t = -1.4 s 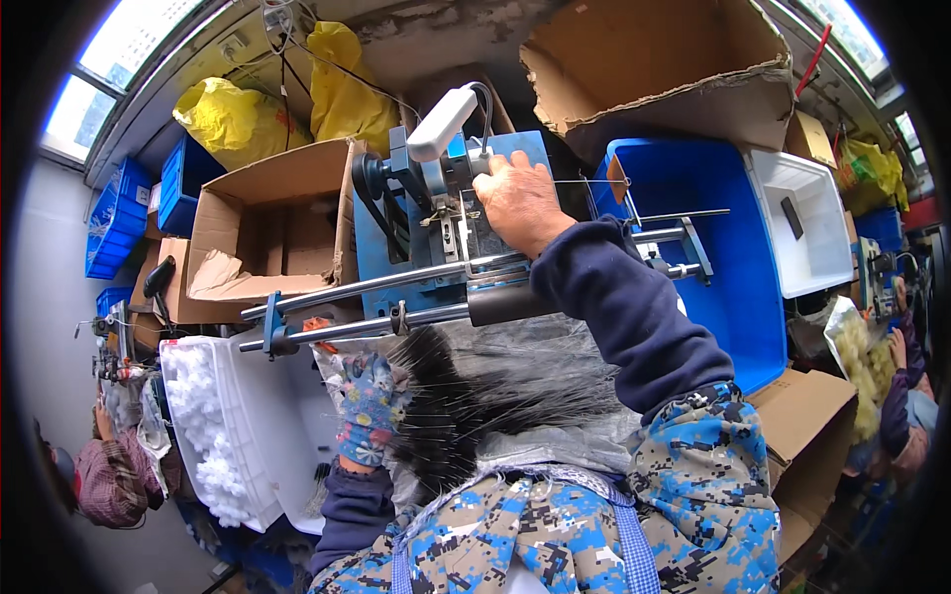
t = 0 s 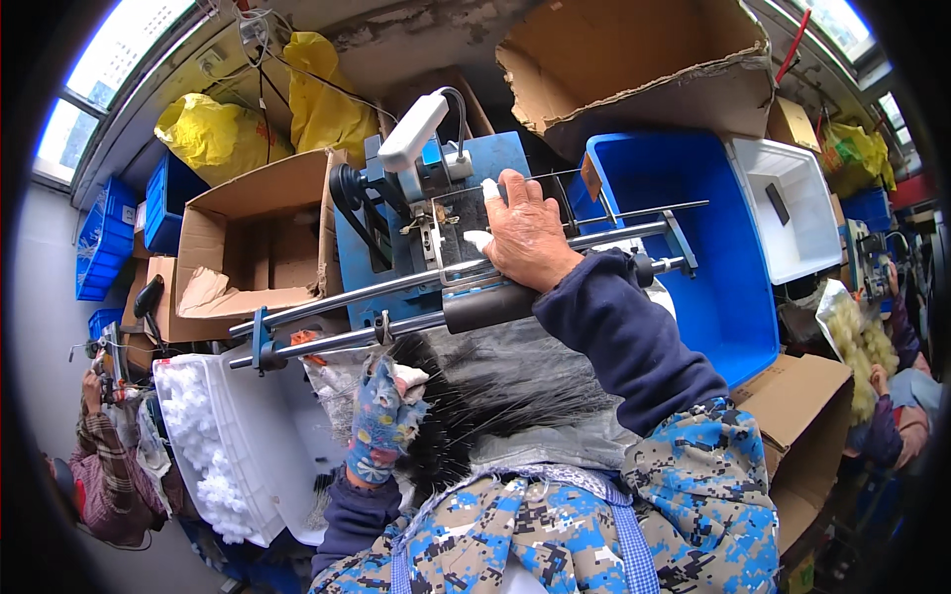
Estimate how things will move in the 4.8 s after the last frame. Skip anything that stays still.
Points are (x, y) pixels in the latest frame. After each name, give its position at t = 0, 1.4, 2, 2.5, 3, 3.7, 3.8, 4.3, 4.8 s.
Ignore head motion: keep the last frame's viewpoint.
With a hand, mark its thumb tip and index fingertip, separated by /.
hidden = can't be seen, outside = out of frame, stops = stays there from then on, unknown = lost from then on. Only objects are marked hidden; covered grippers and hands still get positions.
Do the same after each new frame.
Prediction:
thin wire brush with black bristles: hidden (376, 403) (430, 387) (509, 196) (534, 180) (534, 181) (534, 182) (533, 182) (516, 180)
left hand: (413, 394)/(421, 375) (373, 412)/(369, 403) (419, 408)/(417, 391) (396, 404)/(380, 371) (387, 396)/(384, 376) (397, 395)/(389, 389) (397, 395)/(392, 389) (407, 399)/(410, 386) (394, 401)/(399, 389)
right hand: (475, 240)/(493, 186) (533, 354)/(521, 328) (487, 416)/(473, 389) (495, 207)/(481, 199) (476, 199)/(473, 194) (474, 199)/(471, 193) (472, 200)/(469, 194) (467, 197)/(468, 195) (484, 228)/(494, 182)

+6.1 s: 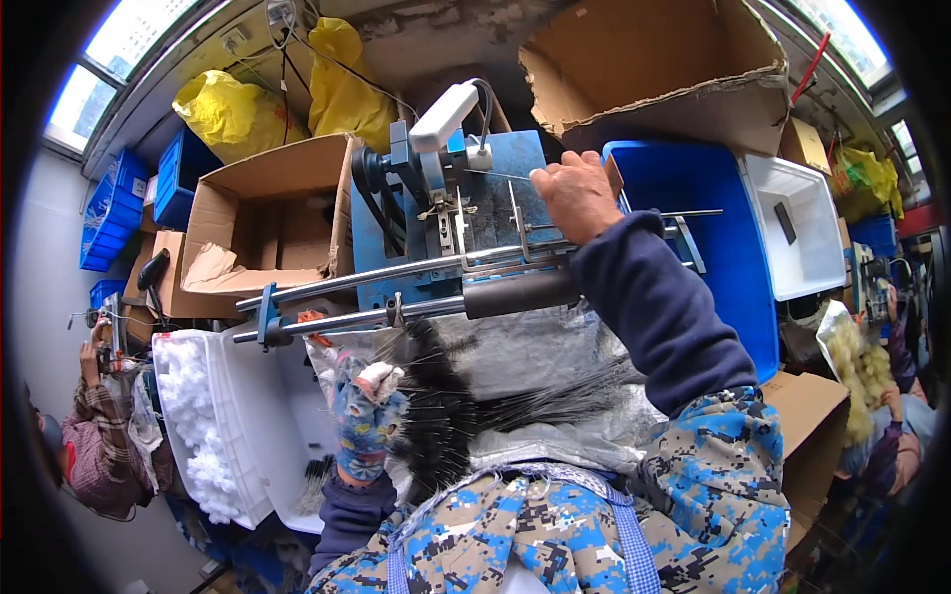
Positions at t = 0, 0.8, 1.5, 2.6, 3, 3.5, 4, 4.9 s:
sliding carriage with dark cylindrical grip: (520, 294) (520, 294) (520, 294) (442, 309) (508, 297) stops
thin wire brush with black bristles: (404, 367) (554, 178) (539, 177) (480, 183) (518, 178) hidden hidden hidden
thin wire brush with black bristles: hidden hidden hidden (416, 380) (412, 371) (440, 367) (551, 178) (534, 177)
left hand: (381, 382)/(377, 372) (398, 386)/(385, 365) (393, 386)/(393, 372) (397, 391)/(403, 376) (395, 386)/(395, 370) (428, 391)/(426, 370) (386, 388)/(387, 368) (397, 379)/(397, 378)
right hand: (548, 195)/(543, 194) (491, 190)/(486, 187) (476, 195)/(473, 191) (436, 244)/(455, 191) (526, 192)/(527, 174) (486, 365)/(469, 341) (488, 194)/(484, 188) (464, 201)/(463, 196)

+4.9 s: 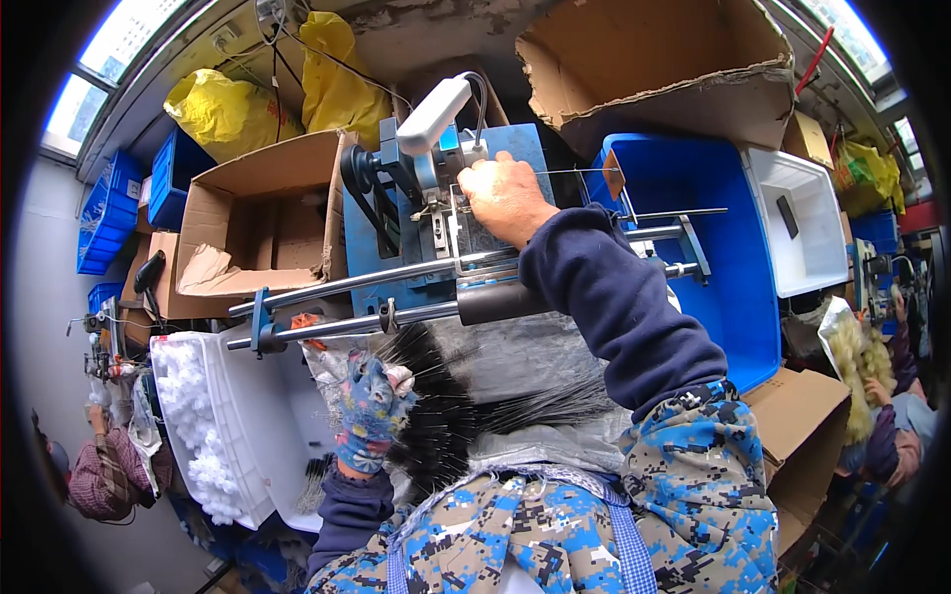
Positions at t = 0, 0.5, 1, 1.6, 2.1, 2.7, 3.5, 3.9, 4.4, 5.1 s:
sliding carriage with dark cylindrical grip: (510, 301) (513, 302) (474, 308) (516, 300) stops
thin wire brush with black bristles: (544, 172) (534, 173) (504, 175) (532, 173) hidden hidden hidden hidden hidden hidden
thin wire brush with black bristles: hidden (410, 380) (420, 375) (414, 370) (422, 365) (419, 391) (555, 173) (552, 173) (550, 176) (537, 173)
thin wire brush with black bristles: hidden hidden hidden hidden hidden hidden hidden hidden (420, 374) (440, 374)
left hand: (399, 377)/(400, 377) (402, 392)/(399, 378) (409, 388)/(408, 375) (400, 385)/(402, 374) (408, 378)/(404, 369) (448, 390)/(440, 361) (395, 393)/(383, 364) (410, 396)/(406, 375) (409, 387)/(414, 373) (428, 387)/(430, 374)
right hand: (471, 195)/(470, 190) (496, 212)/(507, 172) (457, 234)/(482, 183) (543, 186)/(545, 162) (520, 359)/(507, 340) (428, 408)/(407, 387) (490, 189)/(489, 182) (492, 195)/(488, 186) (486, 194)/(479, 187) (504, 237)/(518, 191)

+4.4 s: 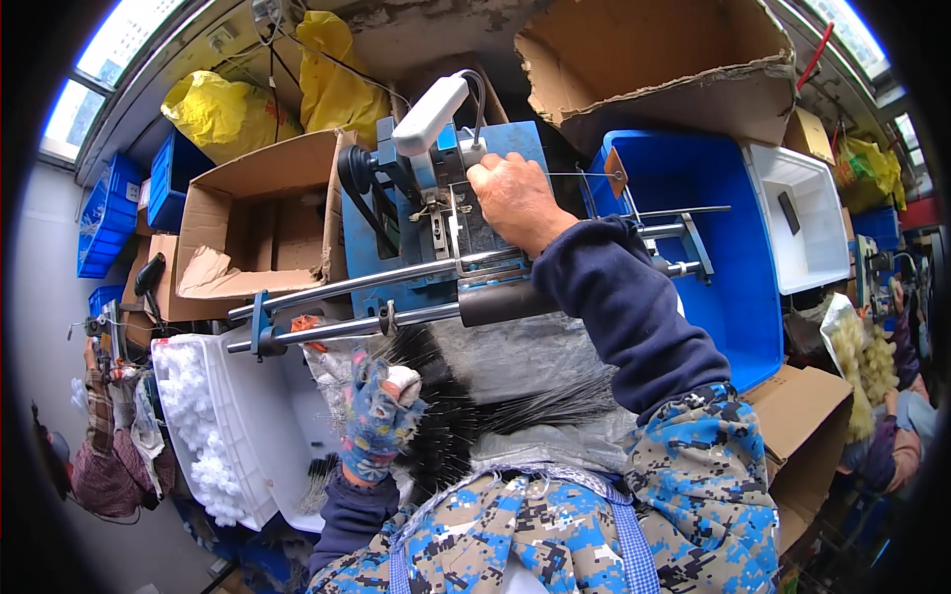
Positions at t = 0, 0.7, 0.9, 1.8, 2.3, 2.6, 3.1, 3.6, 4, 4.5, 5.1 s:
sliding carriage with dark cylindrical grip: (511, 303) (518, 302) (486, 308) (517, 301) (517, 301) (517, 301) (517, 301) (517, 301) (512, 304) (479, 310) (516, 303)
thin wire brush with black bristles: (551, 174) (537, 171) (509, 174) (543, 177) hidden hidden hidden hidden hidden hidden hidden
thin wire brush with black bristles: (421, 376) (441, 375) (427, 381) (418, 377) (438, 382) (568, 187) (554, 169) (550, 168) (535, 172) (509, 173) (530, 174)
left hand: (410, 389)/(414, 375) (429, 389)/(431, 375) (423, 401)/(421, 385) (409, 396)/(403, 379) (449, 410)/(440, 383) (397, 388)/(378, 354) (392, 391)/(385, 366) (405, 394)/(399, 376) (421, 396)/(423, 381) (426, 397)/(426, 383) (403, 395)/(401, 378)
right hand: (486, 193)/(479, 186) (505, 236)/(518, 189) (470, 234)/(492, 184) (568, 199)/(562, 197) (477, 390)/(451, 382) (497, 190)/(490, 185) (488, 193)/(482, 184) (481, 190)/(476, 185) (503, 226)/(514, 177) (466, 236)/(487, 182) (525, 216)/(532, 186)

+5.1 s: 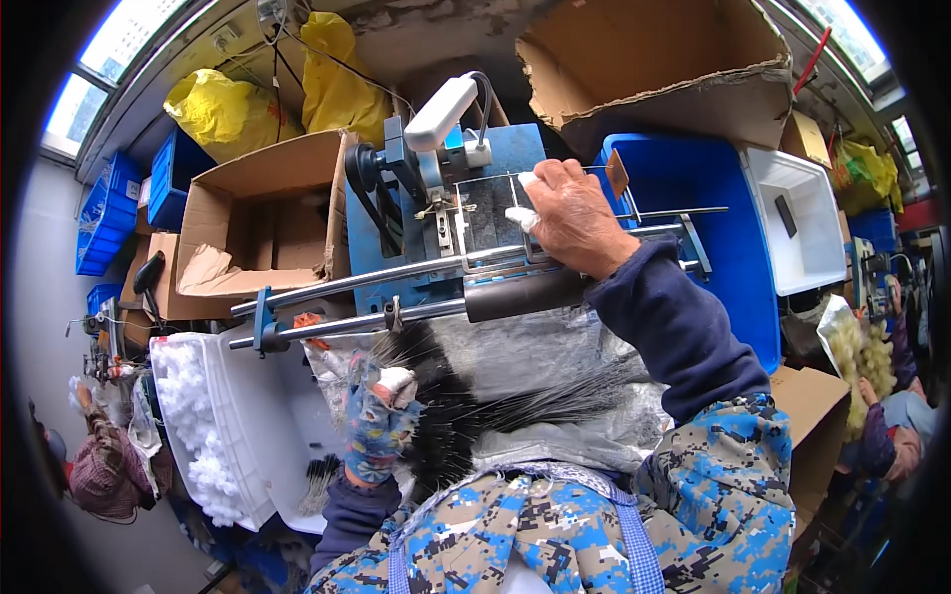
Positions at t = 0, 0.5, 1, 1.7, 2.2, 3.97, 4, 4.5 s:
thin wire brush with black bristles: (418, 374) (379, 390) (431, 377) (557, 169) (550, 171) (554, 178) (555, 181) hidden
thin wire brush with black bristles: hidden hidden hidden hidden hidden (416, 374) (410, 374) (443, 379)
left hand: (407, 391)/(405, 374) (387, 405)/(377, 384) (424, 391)/(418, 373) (392, 374)/(372, 342) (399, 383)/(395, 362) (411, 392)/(409, 371) (407, 394)/(402, 373) (471, 398)/(462, 372)
right hand: (530, 215)/(537, 186) (583, 257)/(582, 259) (590, 287)/(553, 285) (489, 191)/(484, 187) (482, 192)/(478, 187) (575, 190)/(570, 182) (579, 193)/(573, 185) (476, 408)/(463, 373)

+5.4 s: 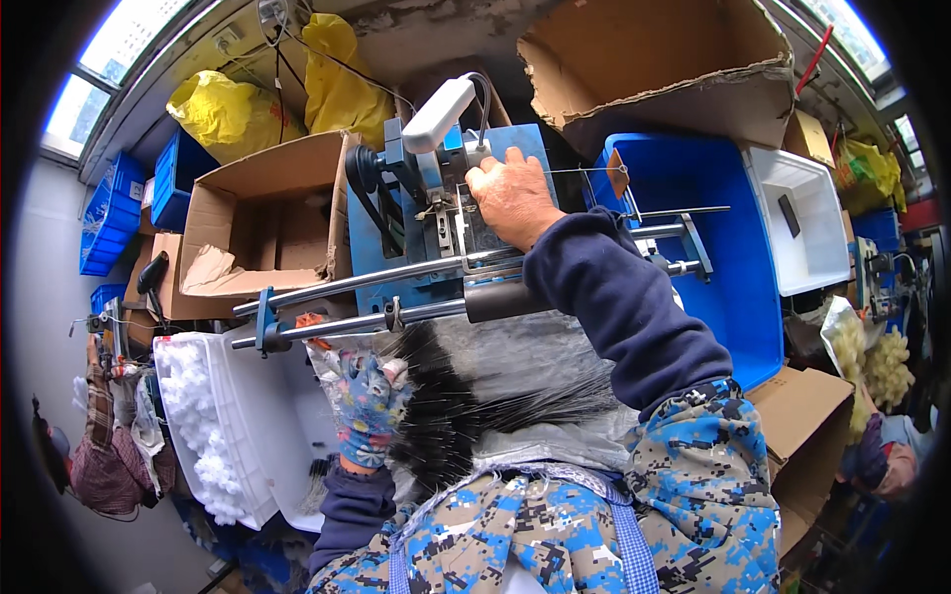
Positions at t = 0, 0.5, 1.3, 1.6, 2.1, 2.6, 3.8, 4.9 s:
sliding carriage with dark cylindrical grip: (516, 298) (516, 298) (490, 304) (467, 307) (522, 302) (522, 302) (522, 302) (480, 307)
thin wire brush with black bristles: (553, 171) (547, 171) (513, 175) (492, 177) (552, 173) hidden hidden hidden
thin wire brush with black bristles: hidden (429, 374) (435, 376) (433, 379) (409, 385) (432, 406) (553, 176) (508, 173)
left hand: (394, 376)/(394, 369) (420, 393)/(422, 376) (425, 391)/(427, 377) (425, 394)/(426, 380) (394, 399)/(390, 386) (445, 417)/(439, 392) (396, 405)/(394, 388) (410, 401)/(412, 389)
right hand: (480, 195)/(478, 189) (475, 191)/(475, 187) (474, 233)/(494, 183) (460, 240)/(477, 190) (566, 187)/(563, 186) (447, 427)/(424, 419) (488, 192)/(486, 184) (460, 230)/(484, 185)

